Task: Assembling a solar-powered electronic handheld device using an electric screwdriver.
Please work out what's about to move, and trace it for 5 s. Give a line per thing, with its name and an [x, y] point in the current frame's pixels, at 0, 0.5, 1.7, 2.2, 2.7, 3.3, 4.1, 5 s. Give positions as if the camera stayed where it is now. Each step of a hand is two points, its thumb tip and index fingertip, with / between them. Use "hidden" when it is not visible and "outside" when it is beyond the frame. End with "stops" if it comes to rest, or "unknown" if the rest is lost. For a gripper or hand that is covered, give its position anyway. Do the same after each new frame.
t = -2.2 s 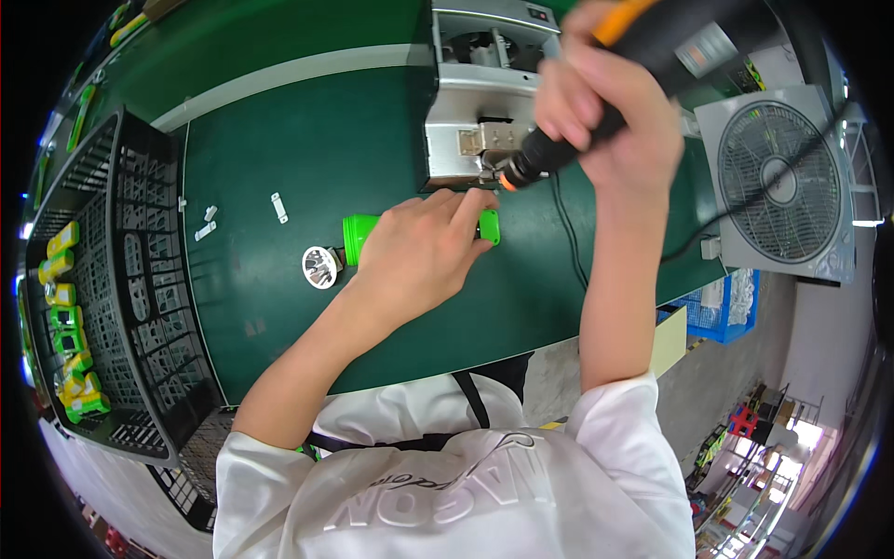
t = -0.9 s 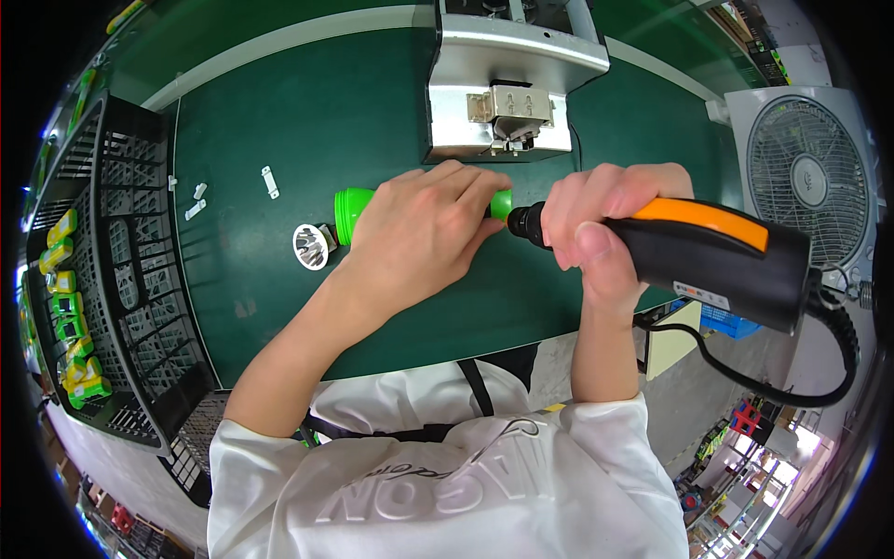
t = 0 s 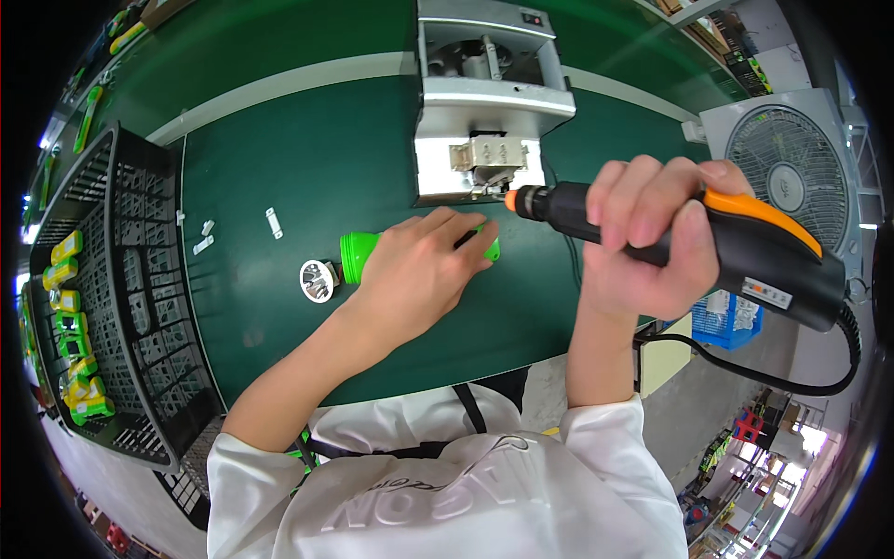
black and orange electric screwdriver: [684, 238] [665, 161] [577, 236] [584, 246] [592, 263] [663, 207] [609, 150] [586, 178]
green and yellow solar flashlight: [420, 250] [422, 250] [446, 249] [440, 249] [444, 248] [457, 249] [465, 248] [456, 247]
left hand: [482, 266]/[488, 231] [377, 282]/[408, 238] [423, 268]/[437, 240] [423, 268]/[435, 239] [431, 269]/[438, 236] [438, 271]/[433, 245] [443, 268]/[459, 252] [444, 270]/[458, 252]
right hand: [689, 215]/[707, 155] [588, 115]/[603, 59] [559, 229]/[542, 146] [493, 252]/[538, 194] [489, 266]/[529, 213] [703, 181]/[713, 124] [617, 117]/[587, 53] [503, 171]/[522, 134]

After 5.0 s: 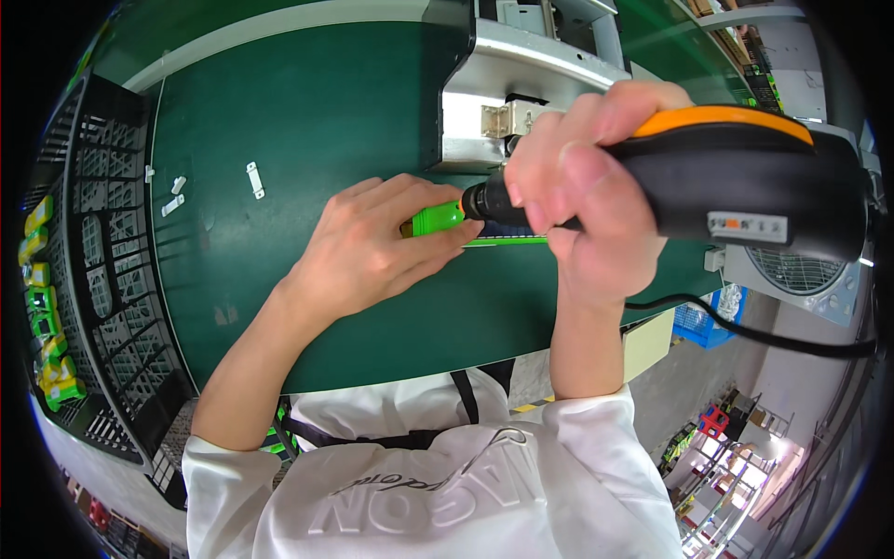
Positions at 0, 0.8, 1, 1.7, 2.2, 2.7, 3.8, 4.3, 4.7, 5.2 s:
black and orange electric screwdriver: [670, 182] [711, 263] [713, 265] [688, 260] [712, 279] [710, 275] [748, 241] [747, 217] [738, 124] [727, 165]
green and yellow solar flashlight: [468, 222] [452, 234] [407, 345] [180, 424] hidden hidden hidden hidden hidden hidden
green and yellow solar flashlight: hidden hidden hidden hidden hidden hidden hidden [341, 354] [415, 233] [421, 222]
left hand: [451, 247]/[470, 229] [431, 256]/[448, 240] [385, 366]/[392, 353] [187, 447]/[170, 430] [185, 398]/[170, 390] unknown
right hand: [573, 150]/[602, 111] [628, 241]/[648, 138] [746, 275]/[758, 222] [709, 258]/[712, 219] [716, 271]/[724, 235] [710, 268]/[725, 238] [764, 246]/[784, 185] [705, 165]/[733, 115] [675, 67]/[677, 14] [699, 132]/[694, 59]

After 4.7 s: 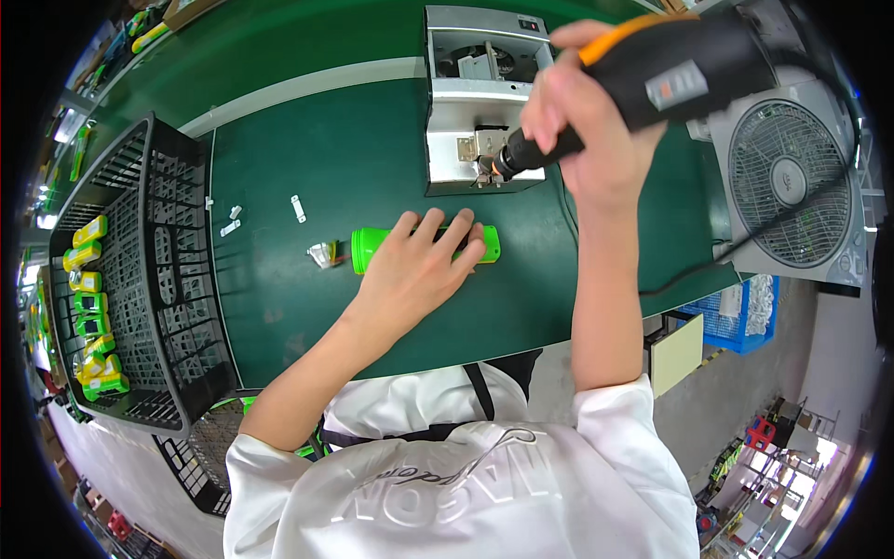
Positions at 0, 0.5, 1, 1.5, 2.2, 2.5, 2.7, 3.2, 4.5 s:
black and orange electric screwdriver: [629, 95] [631, 131] [618, 155] [608, 186] [643, 184] [614, 173] [583, 72] [601, 183] [573, 240]
green and yellow solar flashlight: [425, 247] [427, 237] [427, 240] [426, 238] [407, 237] stops
left hand: [456, 261]/[467, 234] [472, 252]/[471, 226] [468, 255]/[468, 227] [470, 250]/[467, 232] [455, 246]/[466, 213] [462, 243]/[469, 206] [459, 240]/[468, 206] [459, 244]/[469, 213] [459, 254]/[466, 223]
right hand: [557, 72]/[556, 30] [598, 114]/[582, 59] [584, 145]/[579, 98] [532, 188]/[560, 161] [671, 160]/[676, 92] [602, 134]/[614, 62] [554, 36]/[543, 0] [587, 179]/[574, 128] [493, 236]/[512, 219]

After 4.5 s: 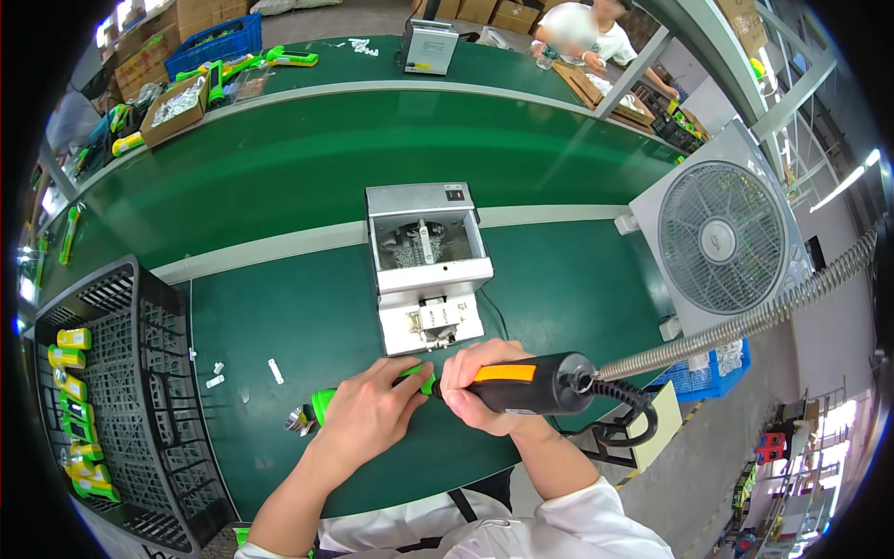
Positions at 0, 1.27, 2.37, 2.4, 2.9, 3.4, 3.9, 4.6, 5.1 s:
black and orange electric screwdriver: [514, 386] [560, 327] [527, 236] [528, 238] [500, 308] [505, 315] [501, 318] [507, 365] [502, 377]
green and yellow solar flashlight: [374, 394] [418, 388] [422, 379] [422, 380] [430, 379] [432, 380] [429, 381] stops
left hand: [422, 402]/[425, 375] [389, 405]/[405, 384] [391, 402]/[419, 382] [392, 402]/[420, 382] [405, 397]/[432, 381] [406, 397]/[433, 382] [405, 399]/[429, 383] [417, 395]/[401, 375] [418, 395]/[403, 373]
right hand: [447, 393]/[460, 379] [532, 308]/[546, 263] [496, 224]/[485, 192] [497, 223]/[485, 192] [490, 292]/[463, 245] [467, 312]/[465, 266] [464, 318]/[464, 272] [499, 358]/[483, 310] [475, 378]/[476, 333]

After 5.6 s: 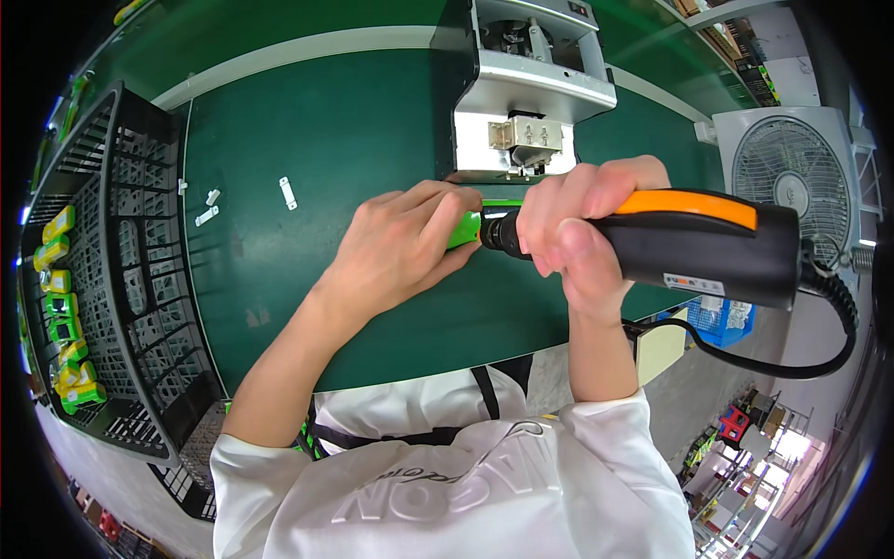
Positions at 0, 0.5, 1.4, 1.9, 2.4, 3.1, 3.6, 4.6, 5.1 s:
black and orange electric screwdriver: [650, 240] [681, 252] [693, 102] [693, 121] [695, 222] [701, 228] [688, 247] [662, 195] [646, 177]
left hand: [469, 241]/[465, 207] [464, 242]/[460, 207] [466, 245]/[469, 219] [475, 245]/[478, 209] [483, 248]/[485, 236] [483, 245]/[484, 233] [481, 241]/[482, 230] [483, 241]/[466, 188] [484, 242]/[469, 186]
right hand: [564, 228]/[600, 191] [655, 254]/[674, 183] [680, 54]/[669, 19] [716, 81]/[693, 29] [745, 187]/[732, 105] [747, 205]/[745, 138] [730, 252]/[742, 188] [650, 169]/[653, 108] [609, 153]/[615, 123]

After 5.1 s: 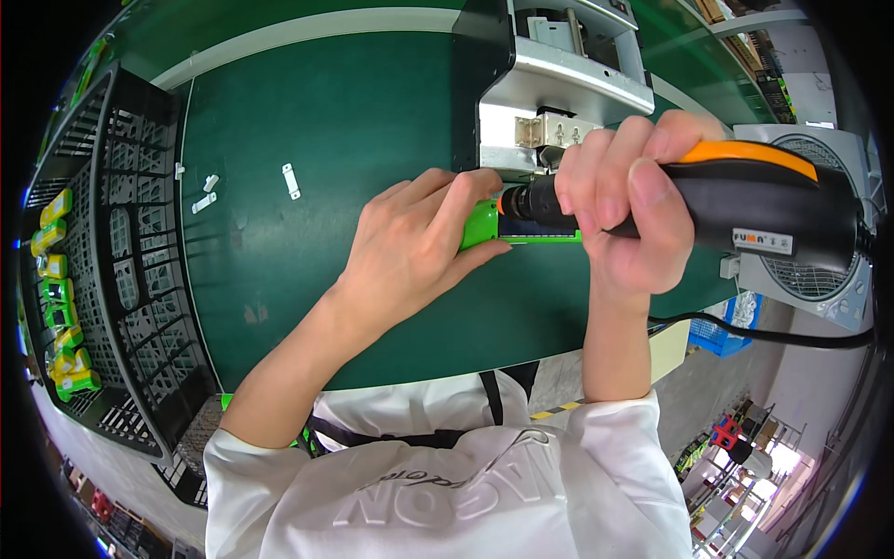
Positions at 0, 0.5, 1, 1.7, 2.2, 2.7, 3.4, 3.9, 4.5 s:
black and orange electric screwdriver: [684, 200] [664, 216] [706, 265] [720, 265] [717, 251] [726, 281] [769, 252] [749, 200] [760, 199]
green and yellow solar flashlight: [503, 221] [498, 223] [336, 458] [195, 409] stops
green and yellow solar flashlight: [56, 208] [56, 208] [56, 208] [56, 208] [56, 208] [53, 218] hidden [399, 284] [432, 229]
left hand: [496, 245]/[485, 186] [496, 245]/[486, 180] [334, 456]/[306, 440] [212, 412]/[203, 397] [135, 464]/[129, 456] [68, 227]/[65, 188] unknown
right hand: [648, 169]/[657, 136] [600, 191]/[639, 159] [762, 288]/[767, 275] [733, 258]/[738, 232] [739, 246]/[743, 221] [750, 280]/[761, 254] [796, 248]/[812, 211] [746, 159]/[748, 112] [718, 136]/[729, 92]

